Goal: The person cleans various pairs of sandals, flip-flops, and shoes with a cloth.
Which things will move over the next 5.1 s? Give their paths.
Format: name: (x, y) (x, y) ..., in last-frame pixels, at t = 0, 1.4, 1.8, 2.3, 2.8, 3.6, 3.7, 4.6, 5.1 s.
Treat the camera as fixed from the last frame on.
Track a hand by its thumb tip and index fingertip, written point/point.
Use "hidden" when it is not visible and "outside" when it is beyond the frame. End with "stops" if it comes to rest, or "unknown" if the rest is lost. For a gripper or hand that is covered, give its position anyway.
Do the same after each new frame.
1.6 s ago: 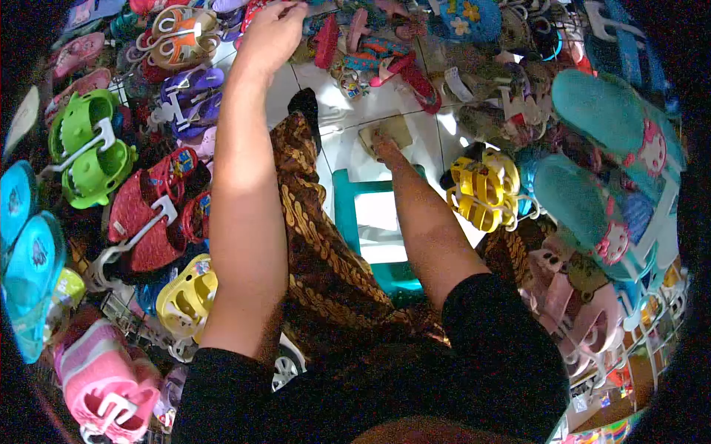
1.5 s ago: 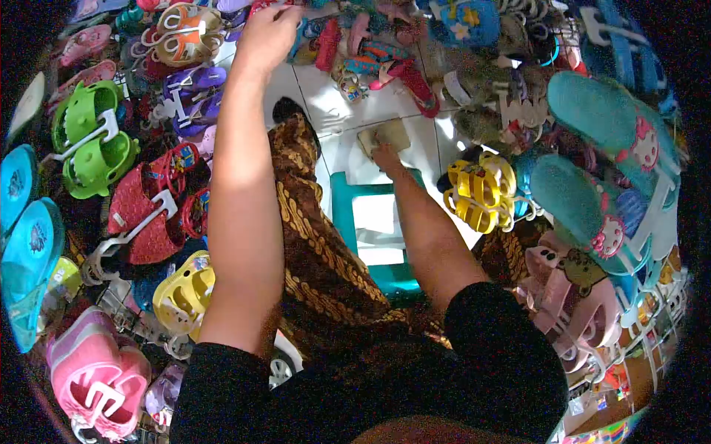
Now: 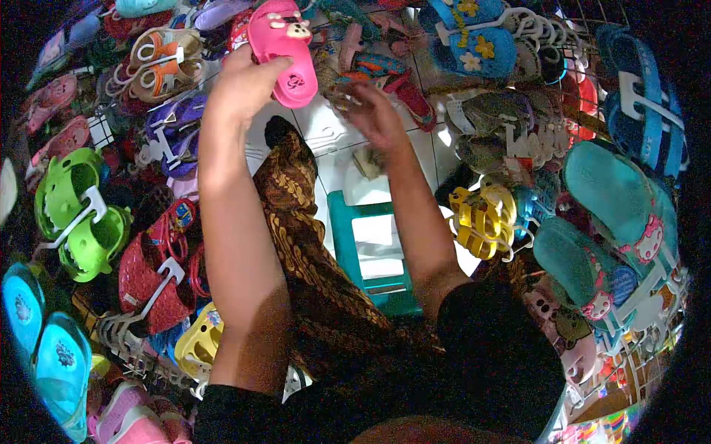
pink flip-flop with blue bunny: (398, 85) (386, 106) (374, 130) (322, 118) (362, 104) (344, 145) (322, 142) (377, 56) (406, 71)
pink flip-flop with blue bunny: (416, 104) (404, 96) (394, 110) (349, 113) (477, 155) (464, 226) (466, 248) (548, 229) (564, 220)
pink slide sandal with white cartoon charm: (282, 52) (269, 40) (273, 39) (263, 49) hidden hidden hidden hidden hidden
left hand: (293, 57)/(292, 46) (277, 41)/(273, 31) (279, 41)/(275, 30) (269, 51)/(263, 37) (368, 136)/(363, 82) (330, 121)/(363, 140) (324, 117)/(367, 110) (409, 140)/(386, 42) (448, 162)/(405, 28)
right hand: (364, 94)/(353, 90) (381, 95)/(388, 83) (377, 132)/(388, 116) (357, 133)/(371, 105) (472, 132)/(435, 94) (466, 194)/(459, 135) (457, 205)/(444, 148) (506, 164)/(506, 112) (538, 153)/(518, 97)

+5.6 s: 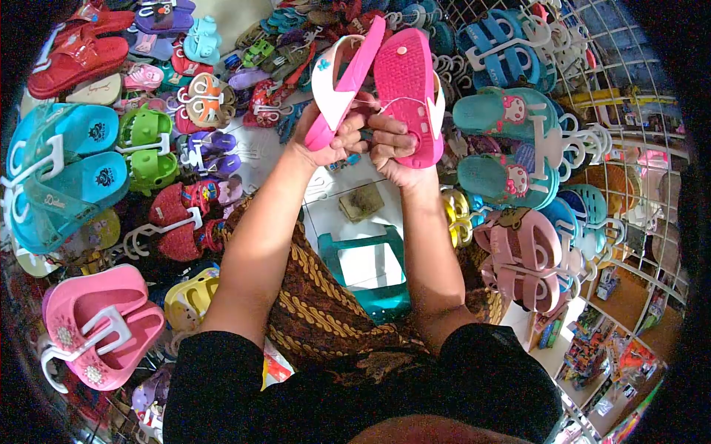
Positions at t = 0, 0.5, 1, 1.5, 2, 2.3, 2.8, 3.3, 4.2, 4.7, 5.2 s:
beige cleaning cloth: (361, 202) (361, 202) (361, 202) (361, 202) (361, 202) (358, 197) (347, 211) (409, 313) (385, 323) (390, 331) (385, 344)
pink flip-flop with blue bunny: (344, 84) (348, 83) (360, 81) (344, 73) (270, 71) (266, 73) (293, 52) (309, 244) (341, 314) (320, 289) (316, 293)
pink flip-flop with blue bunny: (410, 98) (404, 91) (411, 87) (395, 78) (296, 81) (312, 78) (340, 37) (356, 230) (378, 306) (362, 280) (361, 280)
left hand: (332, 91)/(376, 101) (341, 90)/(354, 73) (383, 122)/(358, 61) (375, 110)/(350, 59) (289, 57)/(283, 51) (288, 72)/(277, 62) (338, 75)/(315, 46) (346, 265)/(331, 237) (369, 333)/(345, 286) (358, 245)/(363, 234) (355, 246)/(359, 236)
right hand: (412, 104)/(384, 107) (416, 92)/(410, 92) (415, 93)/(429, 96) (407, 89)/(410, 78) (368, 199)/(367, 202) (365, 192)/(365, 194) (349, 211)/(344, 196) (401, 311)/(398, 296) (384, 336)/(377, 312) (393, 337)/(388, 318) (393, 346)/(375, 336)

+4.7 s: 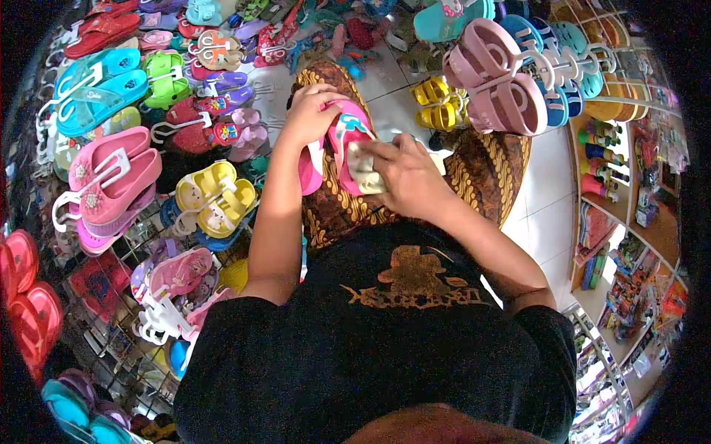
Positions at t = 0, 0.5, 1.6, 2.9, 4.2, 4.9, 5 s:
beige cleaning cloth: (367, 169) (359, 182) (372, 106) (364, 128) (382, 139) (364, 164) (365, 165)
pink flip-flop with blue bunny: (310, 155) (307, 161) (306, 166) (310, 173) (304, 136) (318, 133) (321, 131)
pink flip-flop with blue bunny: (351, 144) (349, 144) (350, 154) (342, 168) (338, 161) (328, 201) (332, 201)
left hand: (339, 107)/(344, 100) (336, 109)/(341, 102) (350, 142)/(345, 101) (358, 165)/(333, 114) (329, 125)/(303, 101) (330, 138)/(302, 117) (332, 132)/(305, 116)
right hand: (378, 187)/(366, 159) (378, 196)/(353, 177) (381, 128)/(361, 111) (388, 146)/(365, 127) (384, 141)/(366, 123) (384, 174)/(353, 157) (391, 176)/(356, 152)

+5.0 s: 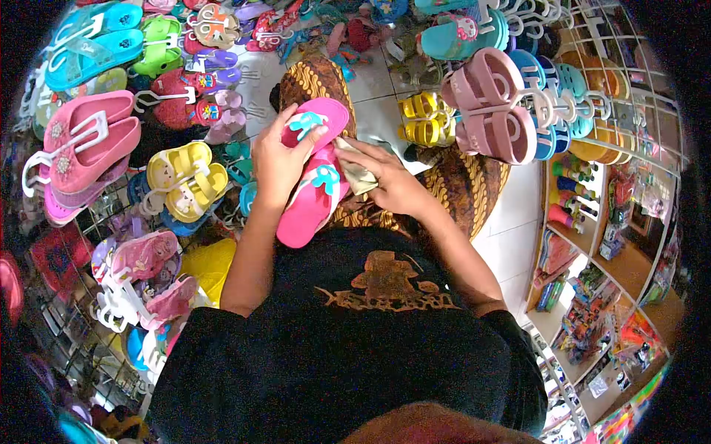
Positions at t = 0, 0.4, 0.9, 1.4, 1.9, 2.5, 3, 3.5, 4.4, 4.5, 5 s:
beige cleaning cloth: (355, 169) (369, 135) (374, 136) (388, 133) (348, 113) (378, 113) (355, 149) (340, 151) (354, 154) (352, 144) (393, 155)
pink flip-flop with blue bunny: (311, 127) (314, 127) (309, 130) (326, 135) (320, 137) (299, 130) (304, 141) (317, 126) (330, 144) (326, 141) (304, 147)
pink flip-flop with blue bunny: (313, 200) (326, 209) stops
left hand: (322, 130)/(296, 109) (315, 117)/(298, 104) (312, 120)/(300, 106) (337, 155)/(314, 147) (326, 166)/(315, 145) (297, 132)/(285, 114) (279, 86)/(282, 86) (294, 79)/(318, 90) (320, 91)/(326, 95) (320, 90)/(326, 93) (313, 94)/(318, 92)
right hand: (372, 183)/(342, 153) (363, 144)/(365, 98) (350, 155)/(334, 128) (377, 137)/(365, 117) (355, 128)/(331, 113) (373, 116)/(362, 106) (350, 169)/(333, 137) (357, 159)/(336, 130) (360, 171)/(342, 148) (348, 161)/(331, 137) (392, 139)/(382, 131)

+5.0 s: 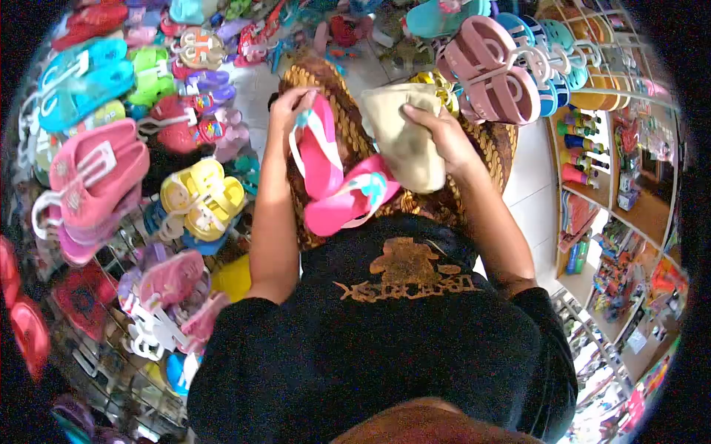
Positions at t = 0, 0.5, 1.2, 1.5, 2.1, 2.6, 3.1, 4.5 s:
beige cleaning cloth: (404, 135) (345, 125) (414, 137) (389, 157) (392, 134) (345, 118) (346, 98) (394, 125)
pink flip-flop with blue bunny: (315, 144) (323, 167) (311, 153) (308, 142) (311, 136) (310, 135) (322, 129) (300, 106)
pink flip-flop with blue bunny: (352, 195) (352, 195) (352, 195) (352, 195) (352, 195) (352, 195) (369, 170) (348, 154)
left hand: (313, 93)/(317, 90) (316, 92)/(336, 96) (286, 86)/(303, 99) (286, 74)/(313, 91) (330, 120)/(303, 93) (292, 114)/(314, 98) (307, 103)/(327, 88) (272, 101)/(313, 76)
right hand: (401, 119)/(389, 114) (357, 141)/(339, 101) (420, 136)/(404, 123) (393, 161)/(374, 150) (393, 114)/(374, 128) (348, 150)/(308, 113) (354, 122)/(331, 89) (382, 98)/(364, 113)

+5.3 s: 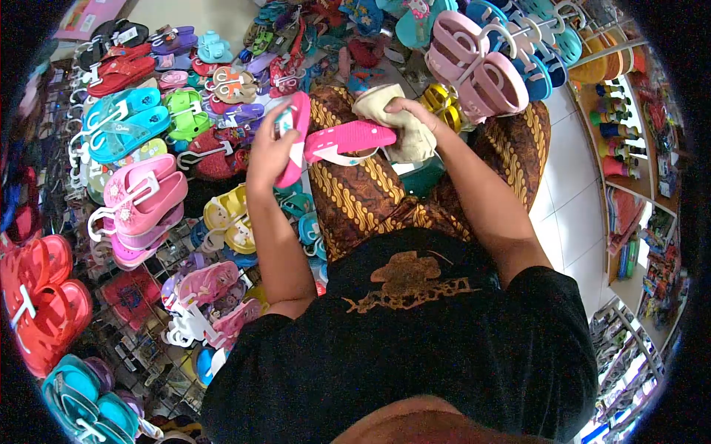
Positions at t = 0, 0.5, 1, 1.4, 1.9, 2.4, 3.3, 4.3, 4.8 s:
beige cleaning cloth: (398, 122) (383, 115) (396, 152) (387, 129) (376, 144) (352, 137) (408, 154) (413, 156) (383, 121)
pink flip-flop with blue bunny: (290, 139) (305, 136) (311, 133) (307, 133) (302, 159) (305, 157) (300, 158) (305, 157) (315, 153)
pink flip-flop with blue bunny: (349, 142) (354, 138) (353, 139) (342, 136) (327, 145) (310, 147) (329, 136) (331, 169) (330, 165)
left hand: (293, 133)/(289, 102) (339, 168)/(325, 135) (345, 161)/(330, 133) (346, 161)/(326, 128) (339, 168)/(316, 133) (326, 171)/(315, 139) (332, 164)/(314, 136) (326, 153)/(323, 138) (340, 161)/(335, 144)
right hand: (387, 106)/(368, 111) (387, 134)/(367, 117) (395, 175)/(364, 159) (377, 144)/(356, 121) (389, 152)/(363, 136) (354, 165)/(322, 153) (403, 145)/(395, 136) (393, 141)/(387, 138) (390, 133)/(388, 114)

